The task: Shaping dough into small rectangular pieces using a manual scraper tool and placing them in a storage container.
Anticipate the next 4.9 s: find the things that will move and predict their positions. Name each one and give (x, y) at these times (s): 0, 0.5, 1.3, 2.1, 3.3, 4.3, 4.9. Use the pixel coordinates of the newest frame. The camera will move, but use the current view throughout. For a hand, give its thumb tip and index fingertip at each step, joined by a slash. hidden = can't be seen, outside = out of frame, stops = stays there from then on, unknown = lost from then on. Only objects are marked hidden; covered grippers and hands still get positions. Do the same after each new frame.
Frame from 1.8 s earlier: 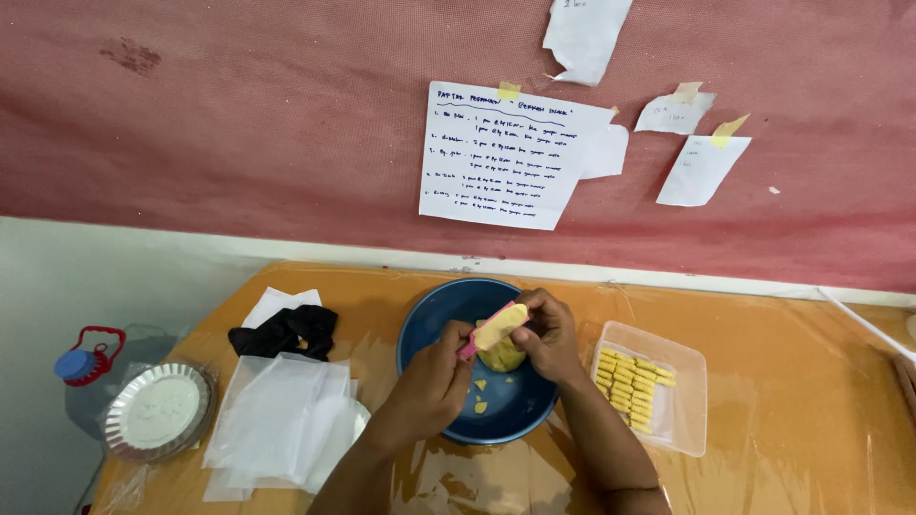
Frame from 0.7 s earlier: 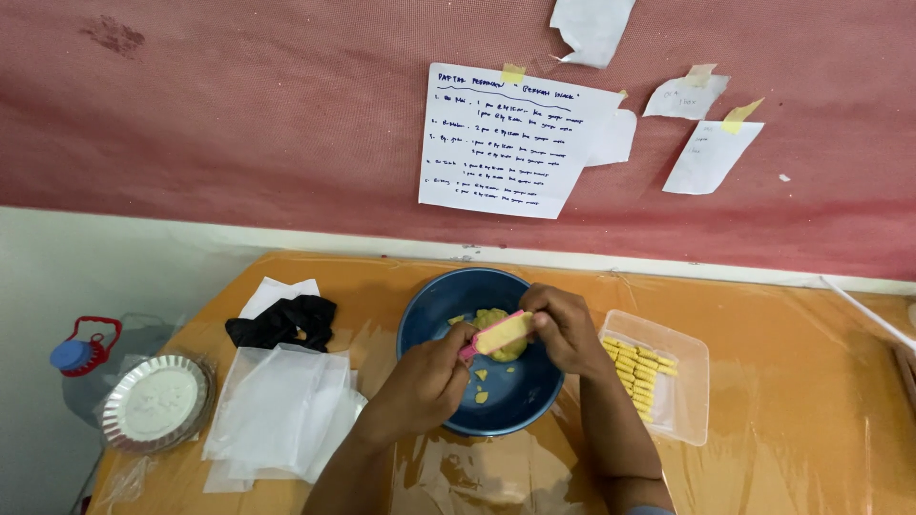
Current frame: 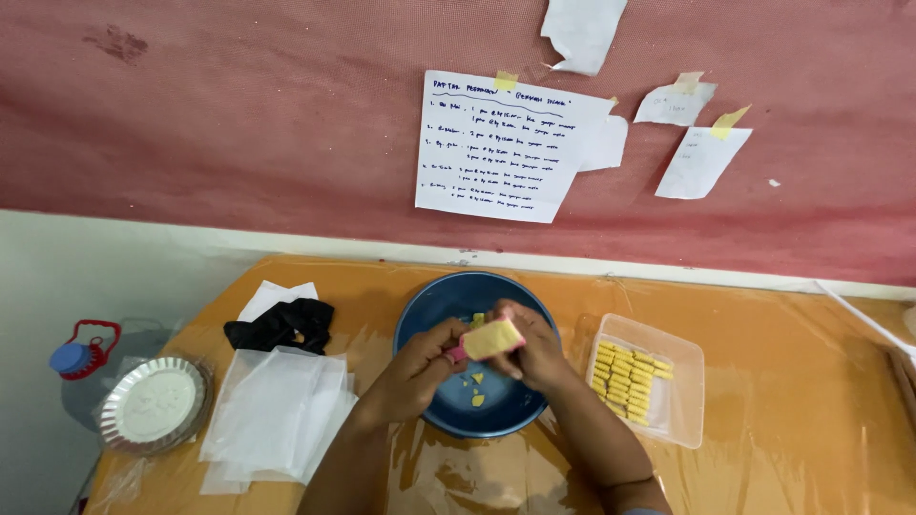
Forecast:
pink ridged plastic scraper: (481, 343) (459, 311) (463, 317) (498, 337) (482, 353) (490, 346) (501, 330)
small yellow dough piece: (491, 339) (465, 305) (469, 311) (505, 333) (490, 352) (495, 344) (511, 324)
left hand: (459, 356)/(481, 351) (433, 340)/(447, 332) (435, 345)/(450, 341) (464, 369)/(482, 342) (464, 359)/(463, 359) (461, 355)/(466, 356) (485, 354)/(479, 344)
right hand: (509, 311)/(499, 331) (500, 338)/(517, 342) (514, 365)/(501, 342) (523, 311)/(513, 335) (496, 377)/(488, 340) (492, 376)/(499, 317) (485, 345)/(515, 284)

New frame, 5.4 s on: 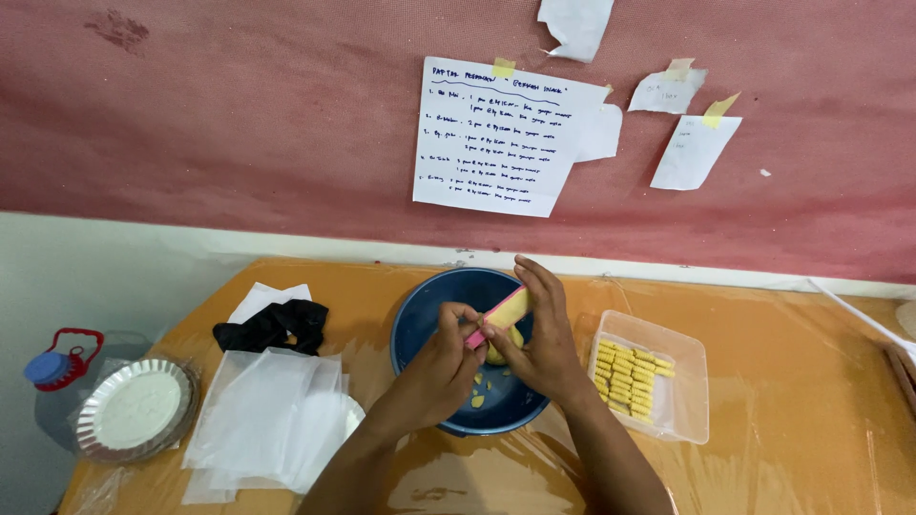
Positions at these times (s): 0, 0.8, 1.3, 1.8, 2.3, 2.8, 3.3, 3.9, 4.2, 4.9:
left hand: (485, 341)/(481, 327) (489, 340)/(491, 329) (485, 343)/(488, 327) (489, 347)/(491, 326) (488, 348)/(488, 324) (479, 350)/(485, 318) (485, 352)/(484, 321) (480, 352)/(479, 316) (469, 353)/(476, 318) (464, 350)/(474, 320)
right hand: (485, 327)/(514, 269) (486, 323)/(515, 265) (486, 318)/(536, 252) (484, 322)/(538, 251) (486, 324)/(528, 257) (491, 327)/(527, 261) (489, 330)/(508, 277) (501, 317)/(509, 278) (488, 322)/(507, 275) (507, 320)/(528, 268)

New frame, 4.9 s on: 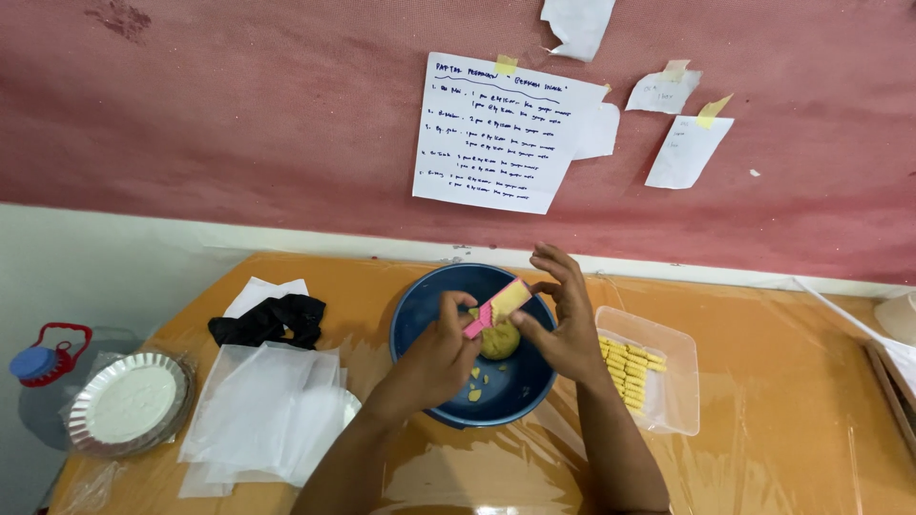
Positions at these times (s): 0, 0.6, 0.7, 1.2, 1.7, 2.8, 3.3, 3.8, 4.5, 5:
small yellow dough piece: (510, 298) (505, 299) (506, 302) (510, 303) (508, 304) (519, 301) (517, 297) (582, 252) (662, 362) (651, 358)
left hand: (467, 339)/(477, 309) (461, 339)/(472, 318) (465, 340)/(476, 316) (465, 347)/(476, 324) (463, 347)/(474, 321) (458, 351)/(470, 330) (455, 350)/(468, 331) (462, 348)/(468, 323) (448, 342)/(465, 316) (448, 340)/(465, 315)
right hand: (509, 309)/(531, 259) (501, 316)/(536, 247) (483, 328)/(524, 250) (489, 315)/(532, 243) (511, 304)/(542, 243) (519, 305)/(529, 277) (515, 308)/(523, 293) (589, 252)/(584, 251) (668, 372)/(667, 364) (661, 373)/(657, 368)

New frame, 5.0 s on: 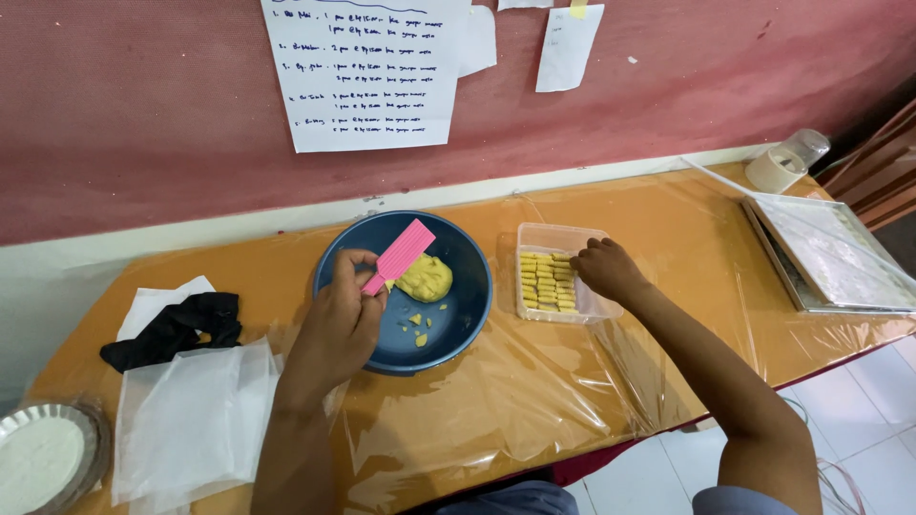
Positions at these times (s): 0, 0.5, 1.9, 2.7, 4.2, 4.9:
pink ridged plastic scraper: (401, 255) (385, 250) (299, 220) (338, 230) (352, 240) (321, 223)
blue plastic bowl: (402, 292) (402, 292) (380, 292) (414, 329) stops
small yellow dough piece: hidden hidden hidden hidden (425, 309) (413, 247)
large yellow dough lump: (424, 278) (424, 278) (414, 310) (408, 369) stops
left hand: (364, 298)/(376, 268) (360, 291)/(361, 256) (317, 257)/(289, 229) (352, 273)/(328, 238) (348, 291)/(332, 254) (324, 261)/(320, 241)
right hand: (583, 273)/(580, 269) (579, 276)/(581, 271) (428, 362)/(409, 341) (423, 324)/(401, 315) (429, 309)/(419, 313) (414, 256)/(411, 239)

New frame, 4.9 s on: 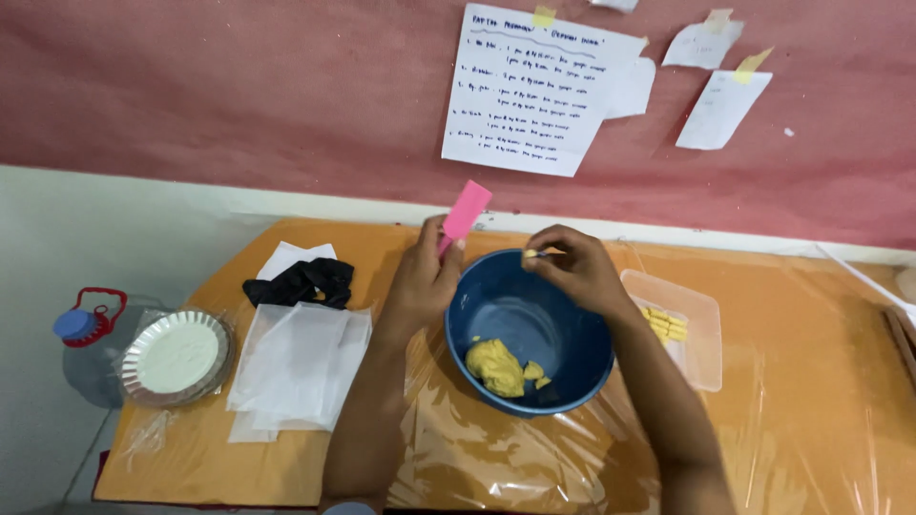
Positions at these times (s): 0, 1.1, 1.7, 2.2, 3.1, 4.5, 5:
pink ridged plastic scraper: (464, 213) (531, 248) (533, 256) (544, 267) (559, 272) (549, 273) (549, 274)
small yellow dough piece: (530, 256) (539, 249) (537, 256) (548, 265) (568, 268) (555, 268) (558, 269)
left hand: (458, 246)/(457, 229) (511, 275)/(525, 267) (508, 278)/(523, 269) (517, 286)/(529, 287) (536, 294)/(540, 292) (528, 292)/(537, 296) (527, 294)/(537, 286)
right hand: (528, 264)/(530, 248) (538, 252)/(541, 251) (530, 260)/(528, 255) (533, 265)/(536, 273) (558, 262)/(557, 285) (547, 270)/(549, 290) (560, 274)/(550, 290)

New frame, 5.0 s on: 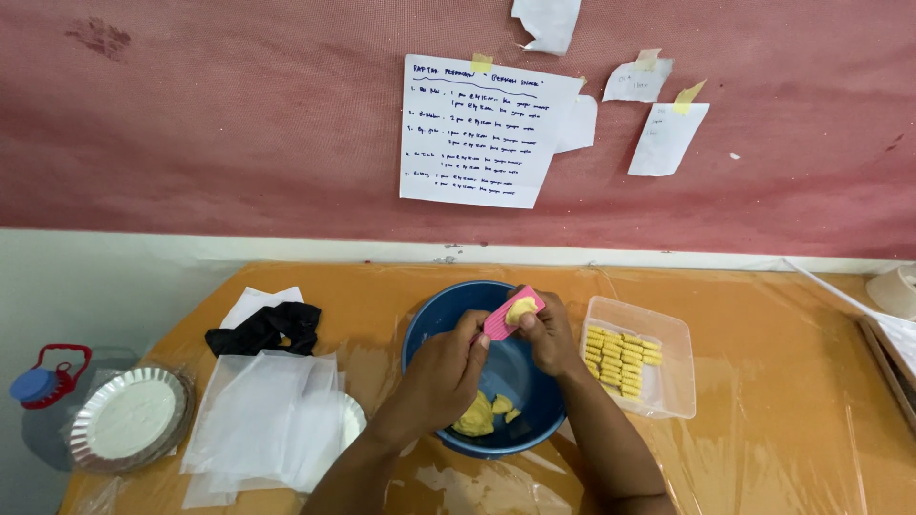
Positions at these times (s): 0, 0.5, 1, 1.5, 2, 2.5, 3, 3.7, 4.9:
pink ridged plastic scraper: (512, 313) (514, 315) (511, 314) (510, 314) (502, 307) (502, 307) (493, 297) (490, 299) (502, 320)
small yellow dough piece: (521, 308) (517, 313) (518, 312) (518, 312) (515, 299) (515, 300) (504, 289) (500, 293) (512, 314)
left hand: (489, 336)/(501, 326) (491, 337)/(501, 338) (492, 336)/(503, 328) (490, 336)/(502, 330) (483, 328)/(498, 320) (482, 328)/(496, 321) (464, 320)/(485, 314) (464, 320)/(486, 317) (481, 336)/(495, 336)
right hand: (522, 314)/(516, 328) (524, 297)/(519, 325) (526, 294)/(519, 321) (525, 295)/(519, 323) (528, 294)/(524, 322) (528, 292)/(523, 321) (535, 296)/(539, 264) (514, 299)/(509, 276) (519, 296)/(527, 326)

